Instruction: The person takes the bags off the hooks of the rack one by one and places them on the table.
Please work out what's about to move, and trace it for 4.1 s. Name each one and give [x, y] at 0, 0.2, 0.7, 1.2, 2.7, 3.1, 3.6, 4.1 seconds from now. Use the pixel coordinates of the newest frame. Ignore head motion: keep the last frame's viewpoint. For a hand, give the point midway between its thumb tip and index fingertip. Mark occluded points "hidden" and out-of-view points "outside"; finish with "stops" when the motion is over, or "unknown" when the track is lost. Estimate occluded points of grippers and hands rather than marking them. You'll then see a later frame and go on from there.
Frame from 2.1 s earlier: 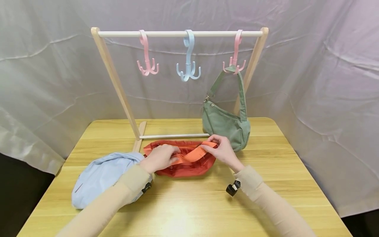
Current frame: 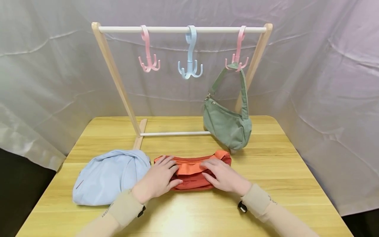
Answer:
left hand: [182, 174] [185, 175] [185, 177] [184, 178] [197, 138] [205, 121] [213, 106] [216, 106]
right hand: [202, 171] [200, 174] [199, 178] [199, 179] [219, 130] [230, 112] [240, 96] [234, 92]

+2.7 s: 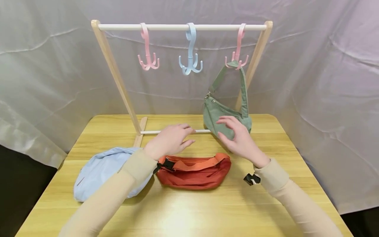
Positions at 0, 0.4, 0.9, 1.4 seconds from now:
left hand: [196, 136] [205, 119] [213, 105] [216, 105]
right hand: [218, 129] [229, 111] [240, 94] [234, 91]

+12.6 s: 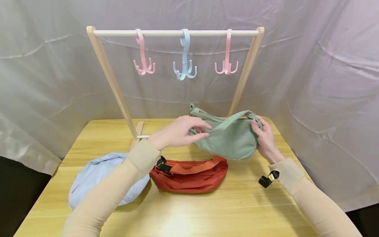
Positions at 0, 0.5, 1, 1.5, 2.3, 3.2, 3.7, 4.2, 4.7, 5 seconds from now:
green shoulder bag: [226, 136] [226, 135] [226, 137] [226, 139] [224, 138] [227, 136] [236, 136] [253, 142] [260, 154] [261, 161]
left hand: [211, 133] [191, 114] [195, 123] [197, 127] [195, 122] [203, 122] [213, 123] [230, 133] [238, 146] [238, 152]
right hand: [251, 118] [255, 118] [255, 117] [255, 120] [255, 120] [250, 123] [259, 120] [274, 123] [279, 134] [276, 139]

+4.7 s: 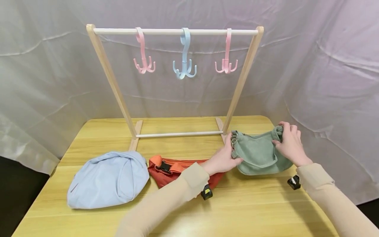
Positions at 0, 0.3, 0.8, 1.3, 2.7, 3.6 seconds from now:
green shoulder bag: [259, 153] [260, 160] [259, 168] [258, 169] [260, 172] [261, 174]
left hand: [238, 145] [238, 151] [236, 158] [228, 163] [212, 179] [212, 180]
right hand: [277, 133] [275, 138] [274, 144] [253, 151] [239, 172] [240, 174]

